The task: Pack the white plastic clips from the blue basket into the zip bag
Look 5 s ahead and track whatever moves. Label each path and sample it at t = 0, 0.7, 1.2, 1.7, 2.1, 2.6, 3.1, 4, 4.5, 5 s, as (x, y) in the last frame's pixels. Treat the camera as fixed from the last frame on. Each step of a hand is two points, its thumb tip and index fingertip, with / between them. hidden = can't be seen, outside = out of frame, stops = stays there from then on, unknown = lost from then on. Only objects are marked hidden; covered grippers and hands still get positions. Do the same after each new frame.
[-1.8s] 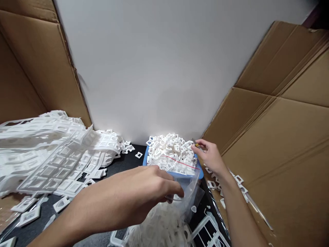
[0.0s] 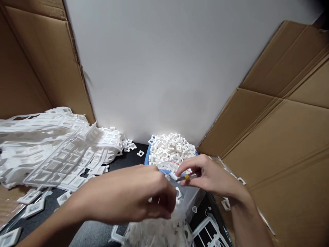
clear zip bag with red seal: (164, 218) (173, 206) (169, 219) (172, 217) (172, 214) (168, 208) (168, 204) (166, 211) stops
small yellow and silver craft knife: (187, 178) (176, 154) (177, 154) (177, 156) (188, 148) (200, 141) (188, 153) (190, 148) (182, 155) (193, 145)
white plastic clip: hidden hidden hidden hidden hidden (189, 153) (180, 157) hidden hidden hidden
left hand: (166, 213)/(167, 219) outside (180, 229)/(171, 233) (179, 222)/(171, 229) (179, 220)/(172, 225) (184, 165)/(188, 152) (176, 164)/(163, 173) (172, 206)/(169, 207) (172, 216)/(163, 221) (172, 211)/(165, 217)
right hand: (180, 181)/(176, 178) (175, 154)/(173, 145) (177, 153)/(176, 140) (179, 155)/(174, 145) (182, 147)/(183, 143) (189, 141)/(187, 145) (183, 153)/(192, 166) (181, 152)/(180, 152) (179, 160)/(178, 153) (187, 145)/(187, 151)

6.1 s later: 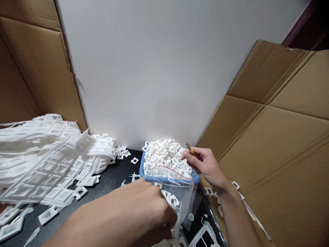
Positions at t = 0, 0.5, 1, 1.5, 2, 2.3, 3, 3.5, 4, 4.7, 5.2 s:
clear zip bag with red seal: (166, 216) (165, 213) (164, 215) (165, 217) (164, 220) (164, 221) (159, 222) (163, 208) (163, 201) (165, 200) (163, 197)
small yellow and silver craft knife: (192, 152) (181, 157) (190, 151) (188, 151) (167, 177) (161, 184) (179, 162) (191, 148) (183, 152) (180, 146) (185, 146)
left hand: (166, 233)/(158, 239) (166, 233)/(157, 240) (165, 230)/(158, 236) (166, 230)/(158, 239) (166, 230)/(156, 235) (163, 225)/(156, 233) (169, 206)/(160, 208) (156, 158)/(148, 169) (154, 163)/(149, 168) (153, 199)/(150, 202) (153, 198)/(153, 204)
right hand: (183, 153)/(182, 161) (179, 157)/(178, 156) (182, 152)/(184, 151) (179, 159)/(182, 153) (173, 182)/(168, 178) (173, 188)/(164, 185) (163, 192)/(158, 196) (189, 152)/(185, 156) (181, 155)/(181, 149) (172, 150)/(173, 144) (175, 144)/(181, 155)

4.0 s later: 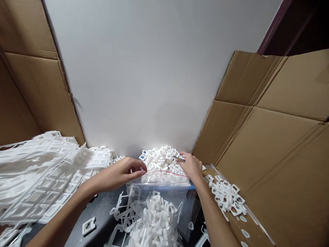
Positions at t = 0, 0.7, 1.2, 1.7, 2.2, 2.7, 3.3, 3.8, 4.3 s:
clear zip bag with red seal: (157, 213) (157, 212) (155, 209) (155, 211) (154, 214) (150, 220) (146, 223) (151, 226) (152, 224)
small yellow and silver craft knife: (179, 159) (175, 153) (177, 153) (172, 159) (175, 159) (179, 159) (170, 164) (204, 176) hidden
left hand: (147, 174)/(144, 179) (144, 212)/(142, 215) (145, 211)/(145, 217) (146, 217)/(145, 219) (147, 217)/(143, 220) (148, 214)/(143, 218) (152, 209)/(147, 218) (154, 226)/(150, 238) (150, 227)/(144, 241)
right hand: (177, 162)/(177, 156) (167, 158)/(168, 152) (168, 153)/(175, 163) (164, 166)/(163, 164) (178, 160)/(175, 152) (178, 160)/(178, 159) (164, 170)/(165, 178) (204, 181)/(205, 176) (195, 168)/(194, 168)

